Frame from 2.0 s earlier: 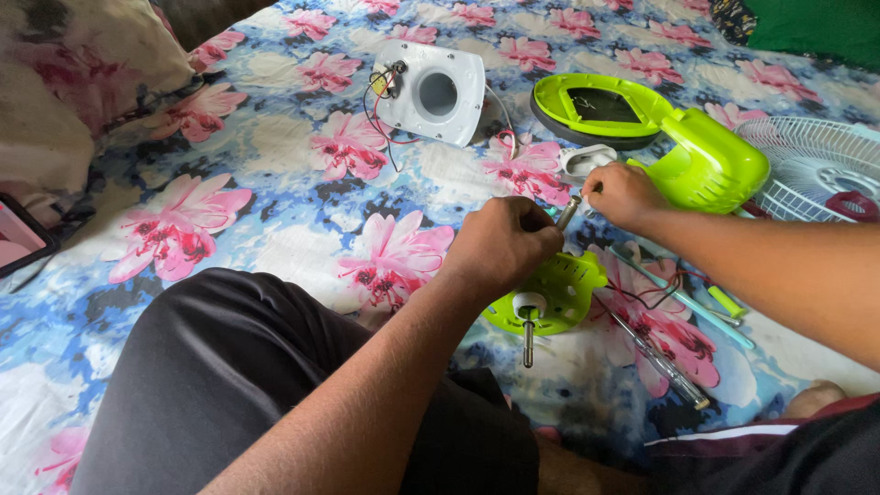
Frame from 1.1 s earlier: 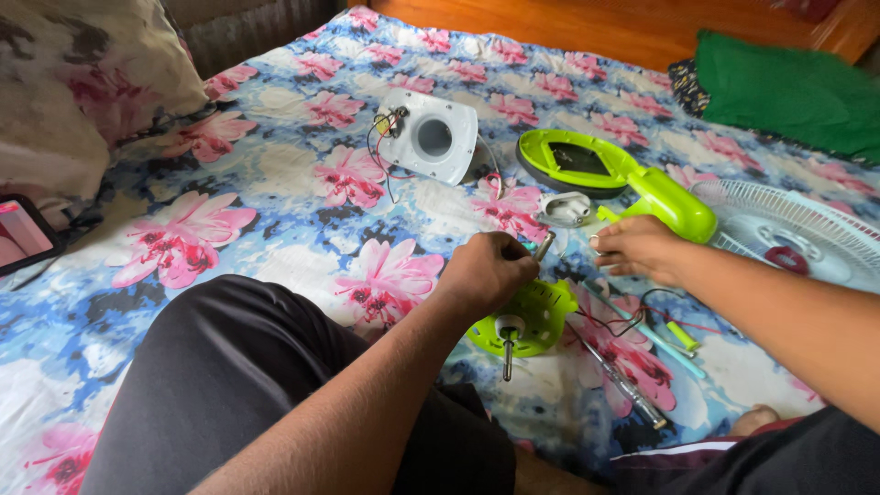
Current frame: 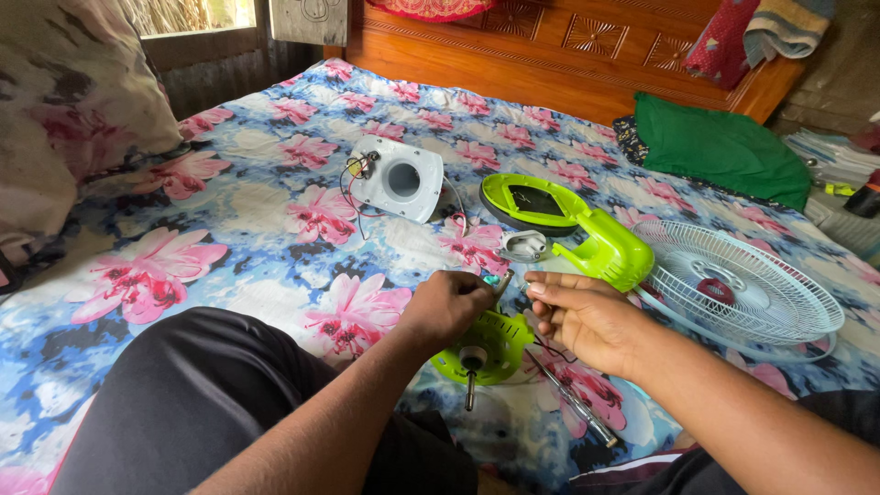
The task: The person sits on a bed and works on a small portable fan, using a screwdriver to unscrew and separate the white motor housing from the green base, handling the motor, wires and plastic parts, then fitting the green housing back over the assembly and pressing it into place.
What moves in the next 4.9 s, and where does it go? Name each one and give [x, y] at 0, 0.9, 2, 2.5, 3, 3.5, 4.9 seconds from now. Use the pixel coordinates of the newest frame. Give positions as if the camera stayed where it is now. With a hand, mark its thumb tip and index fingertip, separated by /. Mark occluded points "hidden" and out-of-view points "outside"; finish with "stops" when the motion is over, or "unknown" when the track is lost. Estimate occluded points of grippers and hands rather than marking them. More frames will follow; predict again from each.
left hand: [488, 296]/[485, 299] [483, 301]/[479, 297] [474, 296]/[464, 306] [477, 298]/[464, 308] stops
right hand: [539, 290]/[528, 281] [500, 311]/[491, 295] [538, 280]/[525, 275] [515, 281]/[509, 273] [511, 278]/[506, 266] [503, 285]/[500, 275] [490, 310]/[491, 280]

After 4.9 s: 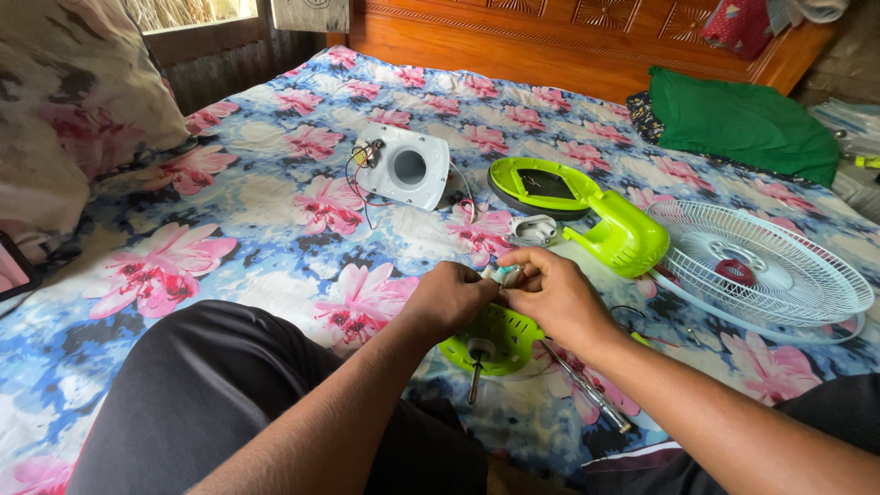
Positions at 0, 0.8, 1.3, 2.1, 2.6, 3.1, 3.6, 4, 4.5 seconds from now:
right hand: [499, 297]/[500, 266] [506, 297]/[505, 290] [506, 303]/[501, 296] [505, 300]/[504, 294] [505, 301]/[503, 297] [506, 300]/[499, 296] [509, 302]/[501, 297] [510, 300]/[503, 297] [539, 261]/[537, 248]

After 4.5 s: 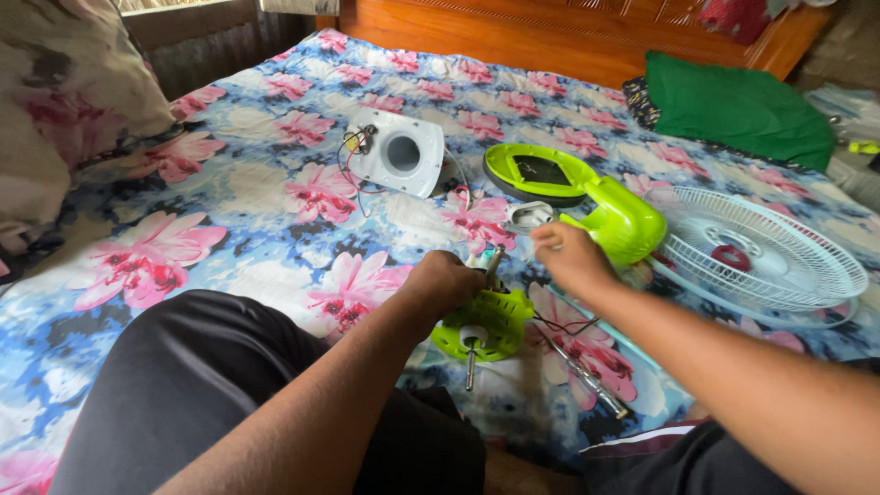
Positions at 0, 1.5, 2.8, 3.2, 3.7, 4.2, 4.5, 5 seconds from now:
white plastic bracket: [529, 216] [544, 180] [542, 195] [522, 199] [519, 202] [505, 225] [500, 235] [494, 233]
left hand: [485, 283]/[469, 293] [488, 283]/[475, 290] [479, 271]/[465, 286] [478, 272]/[465, 286] [476, 268]/[464, 284] [466, 259]/[463, 282] [465, 260]/[465, 281] [491, 244]/[478, 217]
right hand: [535, 248]/[533, 235] [566, 189]/[565, 188] [543, 219]/[558, 200] [532, 223]/[539, 202] [521, 227]/[535, 203] [505, 253]/[515, 217] [494, 266]/[509, 232] [503, 266]/[503, 227]

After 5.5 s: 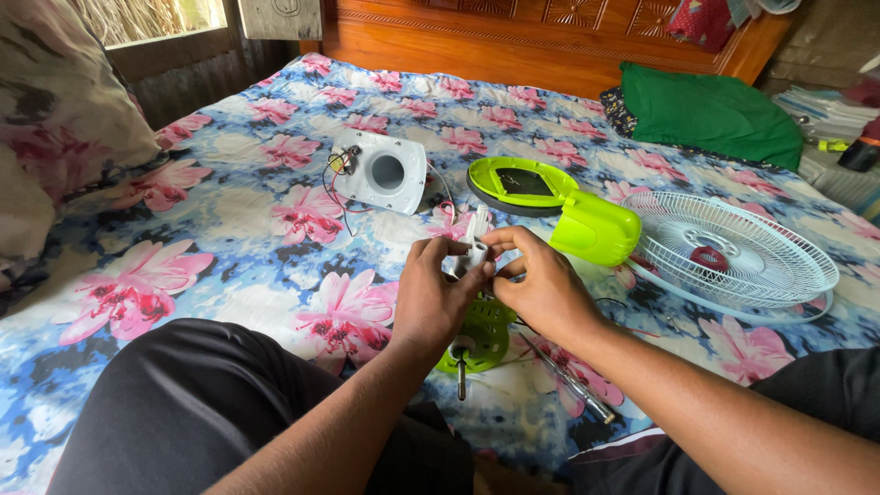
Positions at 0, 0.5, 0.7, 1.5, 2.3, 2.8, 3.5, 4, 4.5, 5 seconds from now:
clear-handled screwdriver: [572, 381] [572, 381] [572, 381] [572, 381] [566, 366] [569, 330] [561, 297] [563, 299] [563, 307] [555, 311]
left hand: [490, 266]/[460, 251] [449, 262]/[454, 249] [464, 262]/[463, 250] [457, 253]/[420, 215] [493, 272]/[456, 235] [497, 274]/[483, 258] [495, 284]/[474, 261] [496, 284]/[476, 255] [496, 283]/[477, 258] [495, 283]/[485, 258]
right hand: [494, 282]/[486, 242] [486, 284]/[485, 246] [490, 282]/[487, 244] [502, 276]/[479, 243] [583, 398]/[585, 385] [573, 336]/[585, 346] [569, 297]/[579, 316] [577, 295]/[573, 315] [570, 300]/[561, 322] [562, 296]/[552, 327]

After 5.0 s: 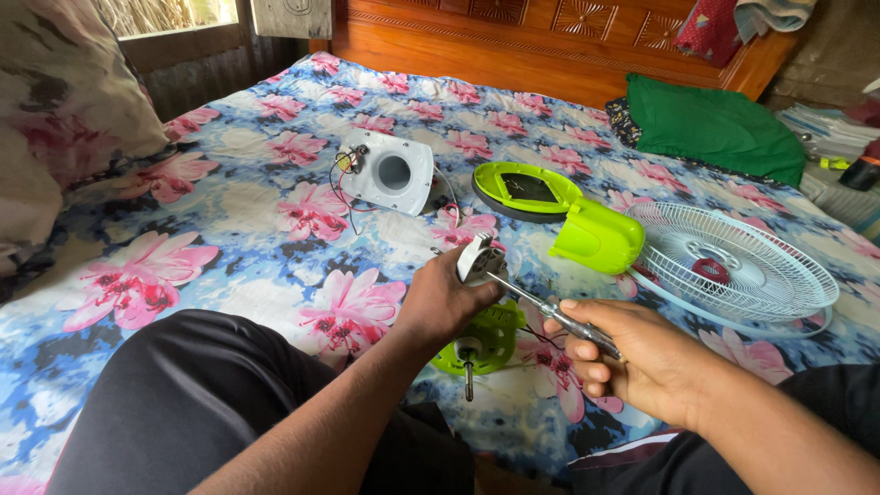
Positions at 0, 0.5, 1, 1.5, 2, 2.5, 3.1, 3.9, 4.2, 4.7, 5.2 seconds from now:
clear-handled screwdriver: [558, 316] [559, 322] [556, 325] [551, 308] [550, 310] [551, 314] [548, 313] [558, 297] [545, 301] [560, 295] [519, 278]
left hand: [500, 286]/[490, 261] [499, 276]/[479, 263] [499, 274]/[475, 256] [496, 274]/[480, 267] [496, 273]/[482, 268] [498, 280]/[482, 274] [495, 282]/[484, 278] [482, 257]/[456, 245] [458, 249]/[434, 249] [477, 248]/[446, 245] [491, 284]/[451, 243]
right hand: [566, 302]/[554, 332] [565, 312]/[563, 336] [560, 316]/[558, 339] [554, 321]/[567, 325] [560, 318]/[553, 328] [556, 322]/[554, 333] [551, 309]/[546, 326] [537, 311]/[531, 297] [527, 315]/[520, 301] [534, 287]/[530, 291] [491, 275]/[488, 268]

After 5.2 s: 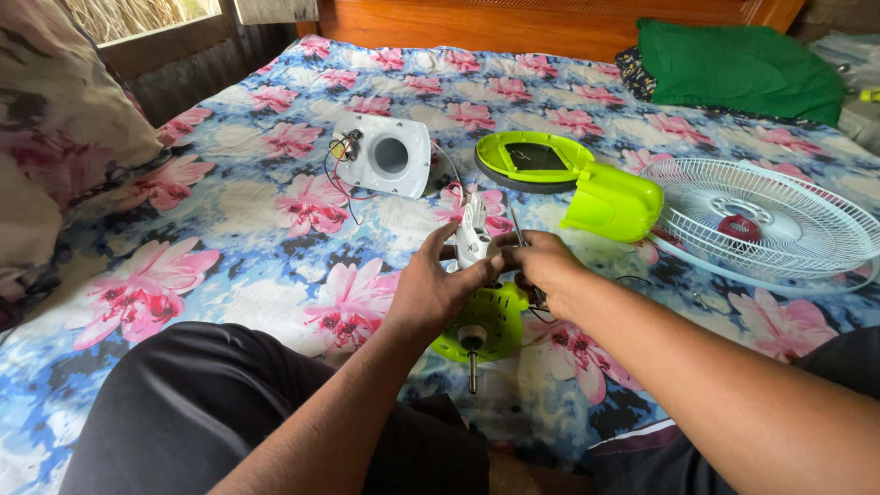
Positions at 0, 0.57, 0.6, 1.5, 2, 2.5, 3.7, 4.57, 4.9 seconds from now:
white plastic bracket: [473, 238] [482, 240] [482, 240] [473, 251] [468, 254] [477, 242] [463, 237] [467, 243] [492, 251]
clear-handled screwdriver: [527, 257] [529, 254] [529, 254] [516, 250] [508, 246] [527, 235] [488, 242] [513, 257] [549, 271]
left hand: [497, 266]/[454, 225] [491, 268]/[461, 232] [490, 268]/[462, 235] [436, 243]/[444, 248] [427, 257]/[449, 257] [437, 248]/[449, 256] [442, 277]/[447, 276] [431, 266]/[442, 283] [427, 260]/[434, 290]
right hand: [499, 254]/[496, 246] [509, 253]/[497, 253] [510, 252]/[498, 253] [497, 247]/[485, 253] [490, 254]/[480, 250] [506, 239]/[505, 251] [451, 297]/[488, 235] [487, 305]/[498, 224] [531, 314]/[514, 219]

